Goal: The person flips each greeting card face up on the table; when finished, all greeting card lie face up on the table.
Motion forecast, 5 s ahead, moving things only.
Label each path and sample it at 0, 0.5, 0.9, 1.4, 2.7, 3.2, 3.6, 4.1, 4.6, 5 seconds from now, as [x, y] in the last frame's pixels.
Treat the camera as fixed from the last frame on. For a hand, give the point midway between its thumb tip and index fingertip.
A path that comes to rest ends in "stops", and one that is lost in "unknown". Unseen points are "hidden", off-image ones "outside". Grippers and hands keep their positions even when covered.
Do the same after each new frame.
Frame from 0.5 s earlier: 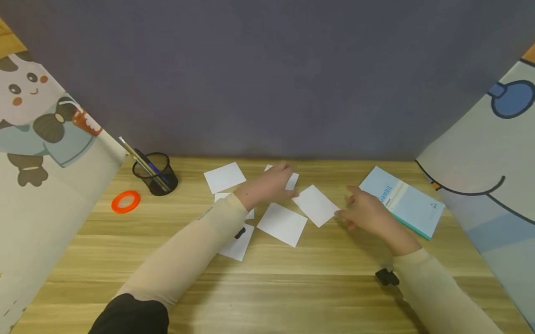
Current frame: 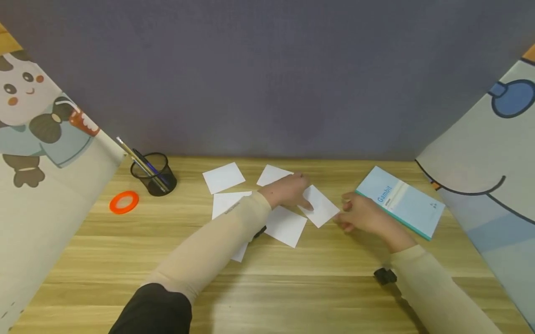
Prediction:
white greeting card with plum blossom front: [318, 206] [317, 206] [318, 206] [318, 206] [315, 203] [313, 201] [312, 202] [313, 201] [317, 196] [321, 190]
left hand: [314, 197] [314, 198] [312, 200] [313, 199] [309, 188] [306, 187] [303, 189] [304, 189] [306, 184] [309, 179]
right hand: [342, 209] [339, 213] [337, 213] [337, 214] [335, 212] [335, 210] [333, 210] [335, 207] [338, 202] [342, 194]

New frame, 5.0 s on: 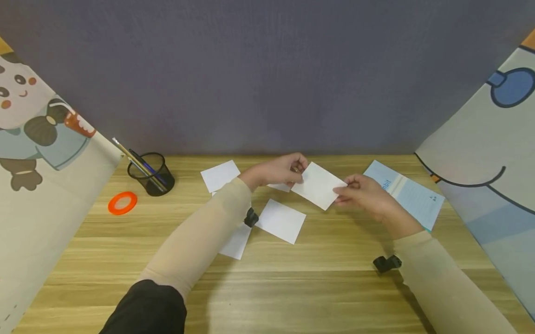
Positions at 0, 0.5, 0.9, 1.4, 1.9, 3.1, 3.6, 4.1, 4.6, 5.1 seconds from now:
white greeting card with plum blossom front: [319, 186] [323, 179] [330, 171] [336, 177] [333, 185] [325, 181] [323, 187] [320, 193] stops
left hand: [307, 175] [312, 174] [317, 171] [318, 175] [313, 185] [305, 168] [303, 180] [306, 191] [305, 195] [308, 196]
right hand: [340, 189] [348, 179] [350, 171] [349, 175] [346, 182] [347, 182] [344, 187] [339, 191] [338, 190] [335, 190]

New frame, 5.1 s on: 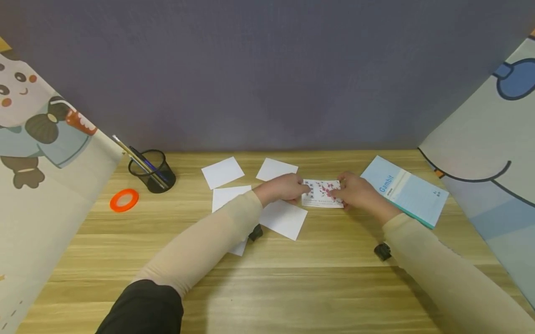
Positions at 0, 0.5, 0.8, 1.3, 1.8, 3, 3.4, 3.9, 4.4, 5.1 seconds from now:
left hand: [309, 193] [309, 193] [308, 192] [300, 180] [282, 161] [264, 167] [263, 169] [262, 169] [260, 168] [268, 162]
right hand: [337, 186] [337, 187] [337, 186] [338, 182] [323, 169] [301, 177] stops

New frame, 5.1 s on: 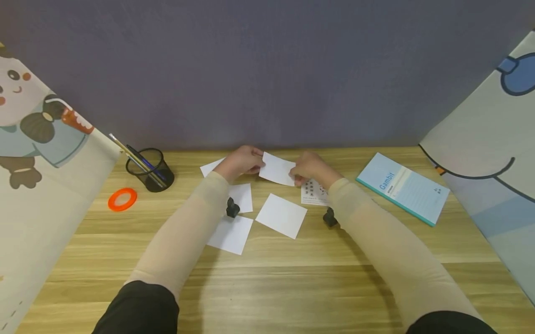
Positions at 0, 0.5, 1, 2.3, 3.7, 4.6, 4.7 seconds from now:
white greeting card with plum blossom front: [278, 169] [277, 163] [278, 163] [280, 149] [282, 162] [280, 158] [280, 159]
left hand: [266, 160] [264, 153] [263, 155] [262, 149] [262, 168] [255, 145] [257, 146]
right hand: [297, 176] [295, 169] [298, 163] [302, 153] [302, 161] stops

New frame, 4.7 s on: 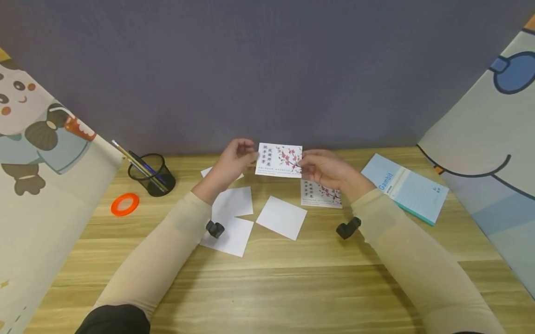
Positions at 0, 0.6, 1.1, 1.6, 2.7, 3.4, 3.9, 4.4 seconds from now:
left hand: [256, 149] [261, 160] [262, 160] [265, 162] [266, 162] [269, 167] [273, 189] [273, 197]
right hand: [301, 161] [298, 163] [297, 164] [298, 167] [298, 168] [296, 164] [300, 194] [306, 210]

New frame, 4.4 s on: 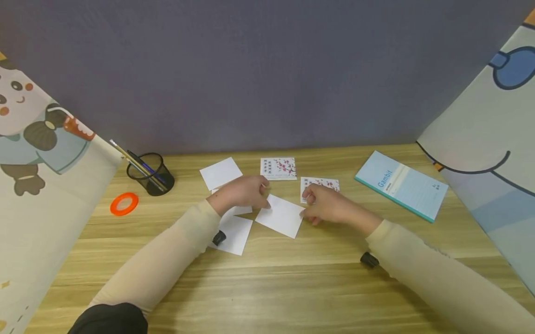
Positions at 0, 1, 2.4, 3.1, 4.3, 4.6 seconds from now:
white greeting card: [281, 216] [281, 215] [281, 217] [280, 216] [283, 208] [284, 196]
left hand: [272, 196] [273, 202] [275, 207] [274, 202] [273, 193] [272, 182]
right hand: [305, 209] [304, 215] [303, 216] [303, 217] [306, 204] [307, 192]

